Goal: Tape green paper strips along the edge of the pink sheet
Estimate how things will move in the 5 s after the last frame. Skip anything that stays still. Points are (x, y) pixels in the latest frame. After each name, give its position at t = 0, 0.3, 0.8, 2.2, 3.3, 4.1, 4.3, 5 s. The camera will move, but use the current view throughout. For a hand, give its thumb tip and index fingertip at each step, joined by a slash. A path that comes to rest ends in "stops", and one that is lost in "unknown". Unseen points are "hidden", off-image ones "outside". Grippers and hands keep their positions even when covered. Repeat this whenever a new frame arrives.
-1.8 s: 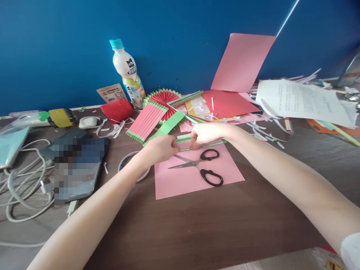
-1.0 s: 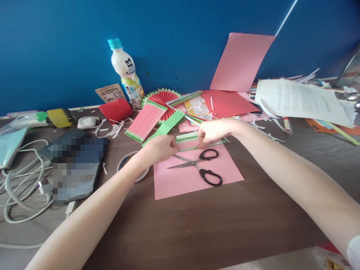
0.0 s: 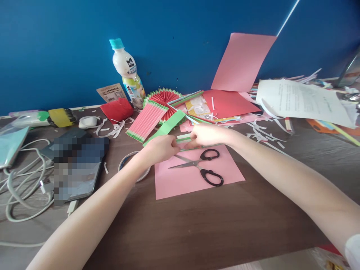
thin white tape roll: (134, 167) (134, 167) (134, 167) (136, 166) (163, 152) (162, 144) (162, 144) (143, 147)
thin green paper strip: (188, 149) hidden hidden (198, 147) stops
left hand: (177, 149)/(174, 152) (177, 149)/(173, 152) (176, 150)/(171, 153) (150, 164)/(141, 167) (169, 140)/(165, 152) (169, 141)/(167, 144) (170, 141)/(167, 144) (156, 134)/(152, 136)
right hand: (184, 149)/(201, 146) (185, 150)/(200, 144) (186, 150)/(200, 145) (192, 142)/(202, 147) (172, 139)/(180, 141) (174, 139)/(184, 143) (176, 140)/(184, 144) (179, 127)/(182, 132)

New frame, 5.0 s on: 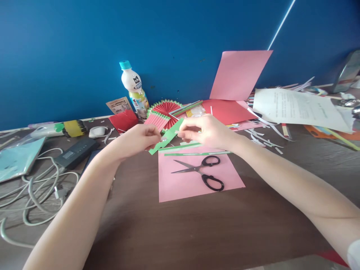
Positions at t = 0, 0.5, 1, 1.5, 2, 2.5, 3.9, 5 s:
thin white tape roll: (146, 155) (139, 156) (136, 155) stops
thin green paper strip: (197, 154) (197, 154) (194, 156) (195, 155) (196, 154) (184, 152) (180, 161) (181, 159)
left hand: (160, 142)/(157, 144) (158, 153)/(152, 152) (170, 158)/(171, 158) (174, 155)/(175, 158) (178, 156)/(179, 157) (181, 153)/(179, 153) (180, 163)/(184, 163) (182, 164)/(184, 162)
right hand: (180, 136)/(183, 140) (191, 155)/(182, 152) (192, 151)/(185, 149) (190, 149)/(186, 146) (190, 148)/(185, 145) (188, 153)/(186, 145) (185, 159)/(187, 161) (185, 156)/(188, 159)

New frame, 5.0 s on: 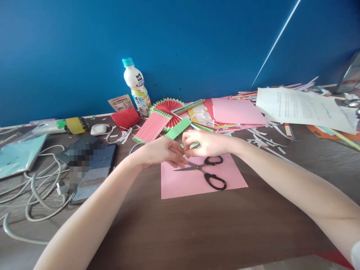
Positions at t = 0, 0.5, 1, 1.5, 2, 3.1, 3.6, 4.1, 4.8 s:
left hand: (185, 162)/(186, 160) (185, 161)/(185, 159) (184, 162)/(187, 159) (182, 160)/(185, 159) (180, 162)/(185, 162) (183, 145)/(181, 148) (184, 147)/(184, 148) (186, 145)/(187, 147) (188, 145)/(188, 146)
right hand: (188, 154)/(190, 157) (188, 152)/(194, 155) (186, 152)/(194, 155) (190, 152)/(187, 144) (186, 156)/(188, 157) (187, 134)/(179, 135) (189, 143)/(184, 144) (188, 141)/(188, 144) (189, 142)/(190, 146)

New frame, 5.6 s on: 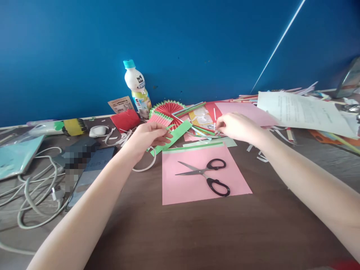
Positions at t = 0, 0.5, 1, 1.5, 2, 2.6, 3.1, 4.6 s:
black-handled scissors: (201, 172) (201, 172) (201, 155) (209, 138) (209, 144) (216, 139) (216, 126) (216, 124)
thin green paper strip: (169, 130) (159, 136) (158, 136) hidden hidden hidden hidden hidden
left hand: (168, 132)/(166, 133) (159, 125)/(157, 125) (157, 123)/(155, 124) (157, 124)/(154, 125) (167, 132)/(163, 133) (178, 146)/(173, 147) (177, 146)/(174, 147) (163, 141)/(164, 152)
right hand: (224, 130)/(218, 132) (218, 154)/(211, 156) (218, 148)/(208, 150) (220, 130)/(208, 128) (221, 138)/(212, 138) (228, 133)/(221, 135) (231, 120)/(224, 122) (189, 146)/(187, 150)

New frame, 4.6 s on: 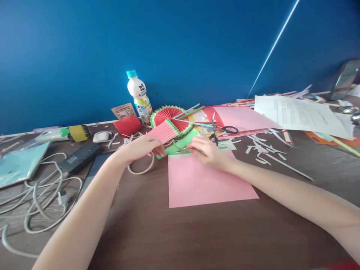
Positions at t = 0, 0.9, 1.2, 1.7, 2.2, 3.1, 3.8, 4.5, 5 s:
thin green paper strip: hidden hidden hidden hidden hidden (187, 142) (184, 148) (188, 134) (188, 138)
left hand: (164, 145)/(165, 155) (183, 154)/(188, 157) (185, 152)/(192, 153) (186, 153)/(189, 156) (186, 153)/(190, 155) (184, 153)/(190, 156) (180, 149)/(183, 154) (179, 144)/(188, 147) (192, 151)/(190, 147)
right hand: (190, 149)/(188, 154) (192, 151)/(191, 153) (191, 149)/(190, 150) (192, 150)/(189, 153) (192, 149)/(189, 152) (200, 138)/(198, 143) (213, 129)/(210, 121) (201, 148)/(185, 146) (198, 151)/(180, 149)

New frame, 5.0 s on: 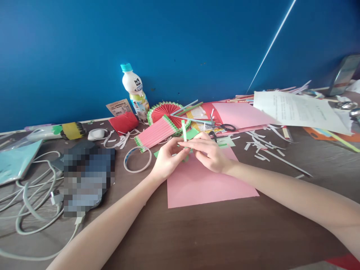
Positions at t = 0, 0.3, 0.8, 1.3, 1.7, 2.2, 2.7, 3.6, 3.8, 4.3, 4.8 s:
thin green paper strip: (185, 135) (183, 137) (186, 146) (187, 145) (186, 147) (183, 150) (190, 136) (194, 134) (195, 133) (203, 122) (202, 124)
white tape backing strip: hidden hidden (188, 143) (188, 143) (195, 121) (228, 112) hidden hidden hidden hidden hidden
left hand: (189, 148)/(187, 144) (188, 148)/(188, 151) (185, 152)/(187, 159) (184, 152)/(187, 162) (185, 151)/(193, 150) (184, 146)/(191, 145) (184, 146)/(189, 144) (184, 148)/(184, 156) (181, 157)/(185, 157) (180, 150)/(183, 155) (174, 143)/(180, 141)
right hand: (195, 148)/(177, 146) (195, 145)/(184, 138) (192, 146)/(187, 147) (192, 146)/(187, 149) (204, 123)/(201, 126) (222, 113)/(222, 112) (192, 134)/(195, 137) (202, 130)/(206, 126) (204, 124)/(209, 119) (209, 116)/(218, 110) (211, 119)/(217, 113)

